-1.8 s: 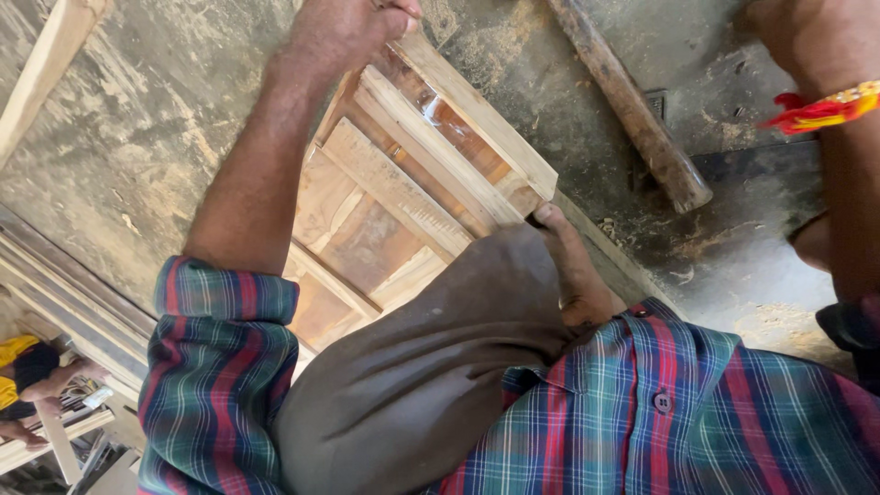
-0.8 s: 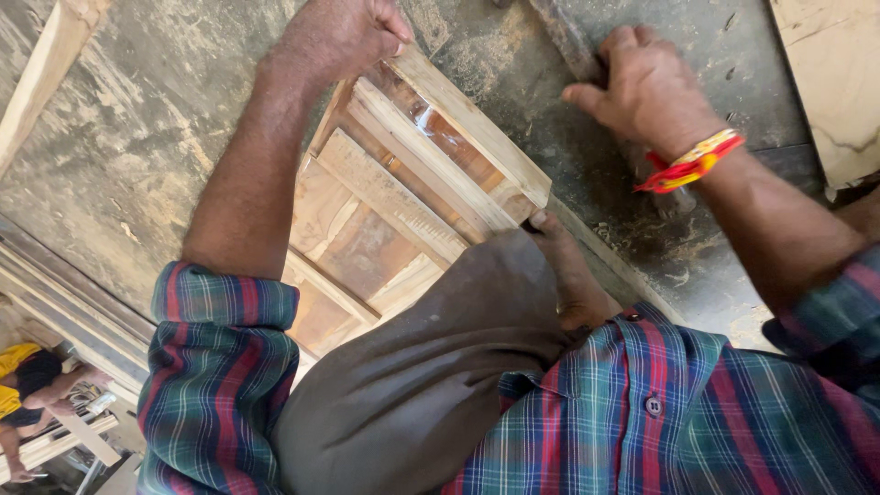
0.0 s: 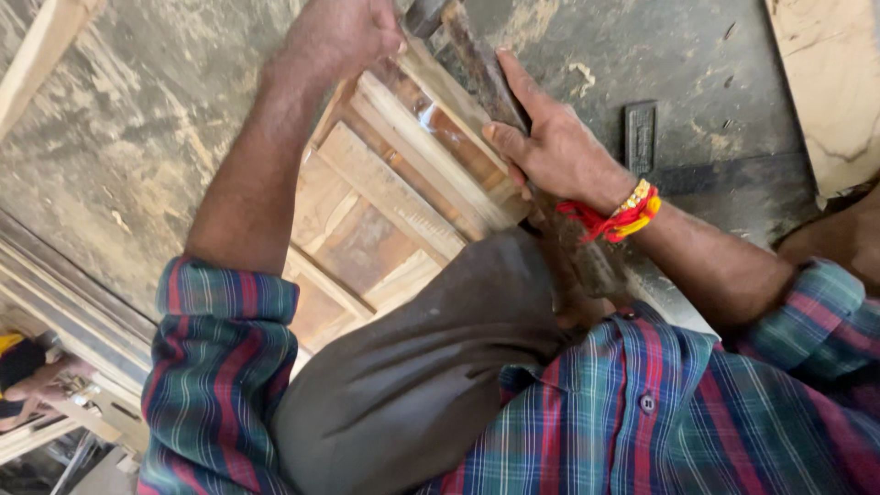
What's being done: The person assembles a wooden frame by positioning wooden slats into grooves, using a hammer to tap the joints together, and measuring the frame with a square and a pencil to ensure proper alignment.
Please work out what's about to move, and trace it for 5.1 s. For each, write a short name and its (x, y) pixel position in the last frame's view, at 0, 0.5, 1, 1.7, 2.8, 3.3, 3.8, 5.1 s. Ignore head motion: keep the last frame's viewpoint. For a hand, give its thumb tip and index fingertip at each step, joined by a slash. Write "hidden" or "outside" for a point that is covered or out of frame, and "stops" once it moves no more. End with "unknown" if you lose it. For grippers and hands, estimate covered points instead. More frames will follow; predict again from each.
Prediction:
wooden-handled hammer: (512, 127) (507, 127) (511, 141) (559, 116) (585, 112) (592, 101) (569, 96) (595, 113)
left hand: (393, 49)/(390, 42) (390, 47)/(396, 7) (396, 51)/(398, 27) (427, 100)/(363, 16) (425, 116)/(344, 42) (465, 152)/(438, 120) (488, 174)/(466, 143) (530, 246)/(537, 220)
right hand: (493, 133)/(508, 51) (490, 131)/(513, 53) (491, 146)/(503, 70) (531, 108)/(554, 35) (550, 98)/(579, 22) (557, 93)/(583, 19) (535, 87)/(552, 12) (554, 73)/(562, 87)

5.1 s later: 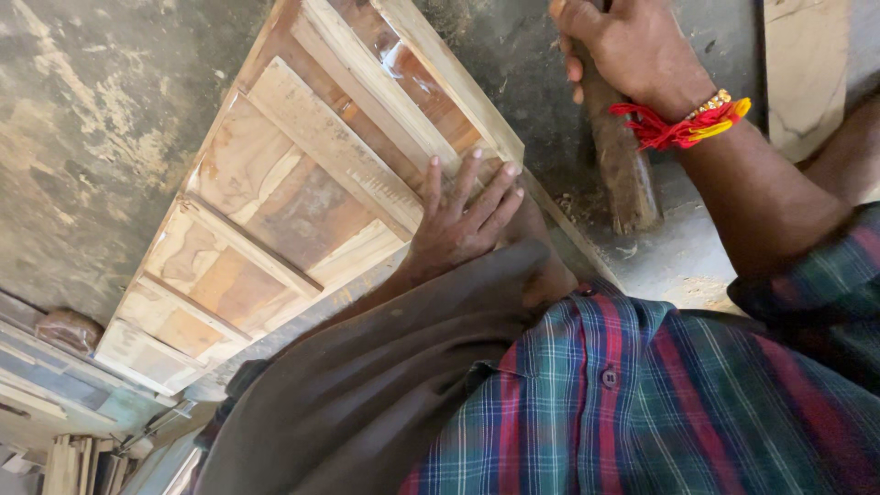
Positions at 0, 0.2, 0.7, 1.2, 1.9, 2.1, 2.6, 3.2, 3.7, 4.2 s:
wooden-handled hammer: (597, 62) (598, 55) (561, 32) (506, 58) (497, 64) (490, 69) (504, 58) (535, 102) (483, 127) (484, 126)
left hand: (505, 213)/(515, 185) (491, 230)/(494, 204) (449, 36)/outside (397, 9)/outside (395, 13)/outside (396, 6)/outside (396, 11)/outside (400, 12)/outside (415, 40)/outside (416, 44)/outside
right hand: (556, 6)/(560, 27) (555, 1)/(565, 34) (528, 22)/outside (479, 70)/outside (472, 66)/outside (462, 70)/outside (478, 50)/outside (508, 39)/(508, 36) (466, 35)/(462, 84) (469, 39)/(464, 87)

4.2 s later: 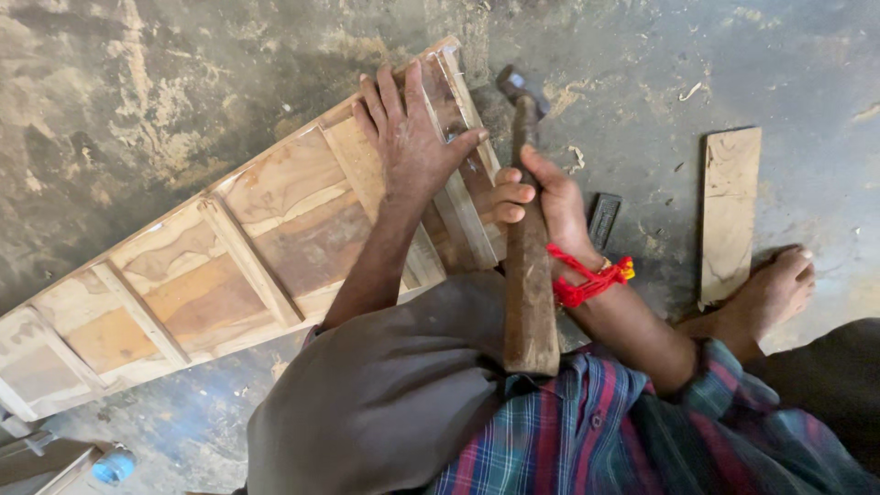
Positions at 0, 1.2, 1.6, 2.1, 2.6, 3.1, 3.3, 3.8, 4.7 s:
wooden-handled hammer: (527, 209) (531, 208) (540, 200) (528, 191) (519, 191) (534, 174) (516, 196) (566, 180) (565, 174)
right hand: (531, 147)/(521, 178) (535, 152)/(533, 164) (535, 148)/(540, 144) (508, 168)/(535, 113) (505, 169)/(533, 113) (520, 155)/(559, 103) (496, 174)/(524, 118) (559, 139)/(547, 129) (564, 144)/(537, 123)

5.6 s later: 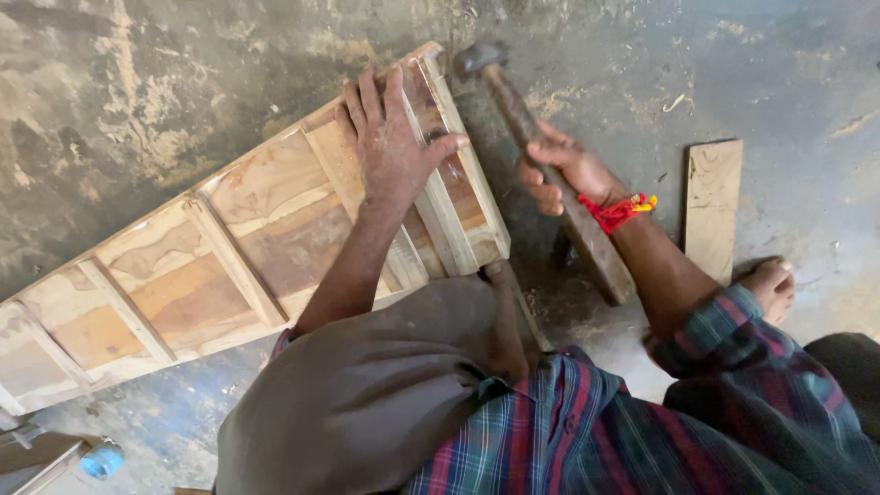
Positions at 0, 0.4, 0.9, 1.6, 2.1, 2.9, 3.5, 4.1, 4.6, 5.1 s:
wooden-handled hammer: (546, 168) (545, 177) (537, 183) (567, 181) (565, 165) (562, 152) (562, 152) (562, 152) (568, 166) (556, 187)
left hand: (468, 141)/(392, 68) (471, 145)/(394, 69) (471, 146)/(394, 76) (383, 43)/(376, 58) (443, 47)/(453, 72) (434, 5)/(431, 55) outside (426, 86)/(404, 75) (408, 85)/(408, 71) (450, 117)/(397, 56)
right hand: (533, 145)/(519, 126) (532, 158)/(513, 133) (526, 159)/(511, 135) (552, 169)/(563, 179) (538, 117)/(551, 94) (465, 59)/(434, 68) (458, 72)/(415, 83) (467, 82)/(452, 79) (538, 153)/(568, 123) (536, 143)/(533, 147)

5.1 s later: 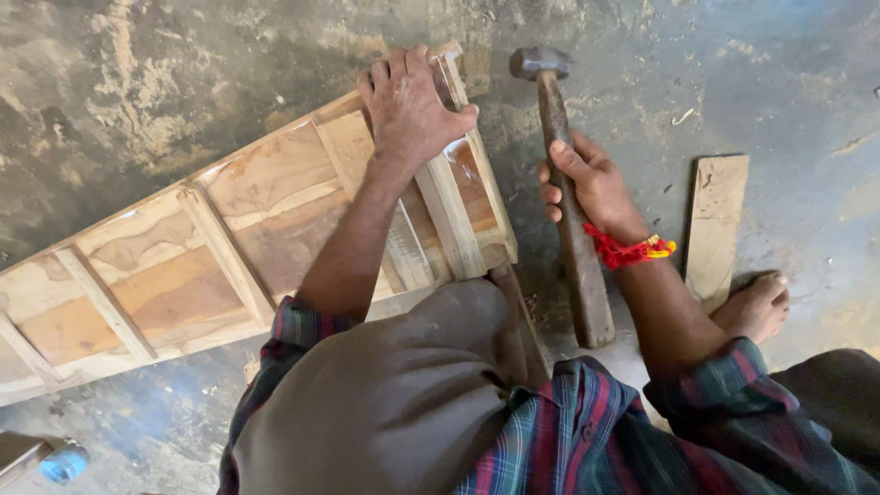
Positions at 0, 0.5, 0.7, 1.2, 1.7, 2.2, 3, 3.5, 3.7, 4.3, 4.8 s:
wooden-handled hammer: (568, 190) (544, 183) (560, 176) (564, 180) (551, 202) (545, 213) (538, 206) (531, 193) (549, 183) (535, 190) (547, 176)
left hand: (467, 113)/(416, 47) (462, 110)/(420, 48) (462, 112)/(420, 51) (463, 112)/(418, 49) (465, 134)/(419, 46) stops
right hand: (556, 143)/(550, 147) (523, 167)/(543, 104) (542, 151)/(570, 86) (554, 149)/(583, 88) (546, 149)/(534, 114) (534, 158)/(527, 122) (525, 157)/(524, 116) (518, 170)/(544, 107) (530, 159)/(562, 94) (516, 168)/(538, 109) (531, 156)/(565, 97)

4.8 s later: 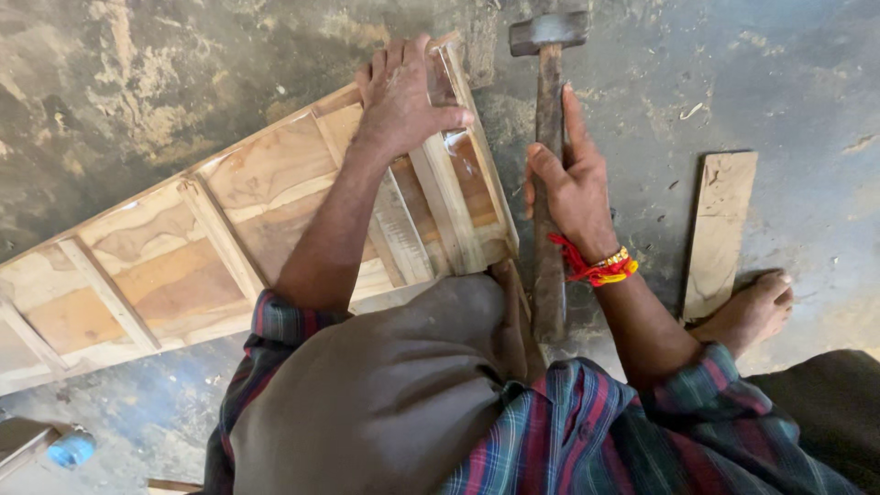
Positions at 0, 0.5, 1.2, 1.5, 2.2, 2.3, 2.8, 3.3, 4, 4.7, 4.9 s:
wooden-handled hammer: (550, 172) (535, 195) (534, 193) (539, 185) (547, 181) (526, 198) (532, 188) (549, 178) (530, 191) (549, 169) (536, 192)
right hand: (534, 152)/(570, 92) (511, 170)/(526, 105) (508, 163)/(526, 102) (519, 162)/(542, 103) (534, 154)/(565, 92) (503, 170)/(517, 109) (513, 166)/(530, 105) (535, 153)/(566, 89) (506, 172)/(520, 110) (536, 149)/(575, 84) (514, 174)/(528, 111)

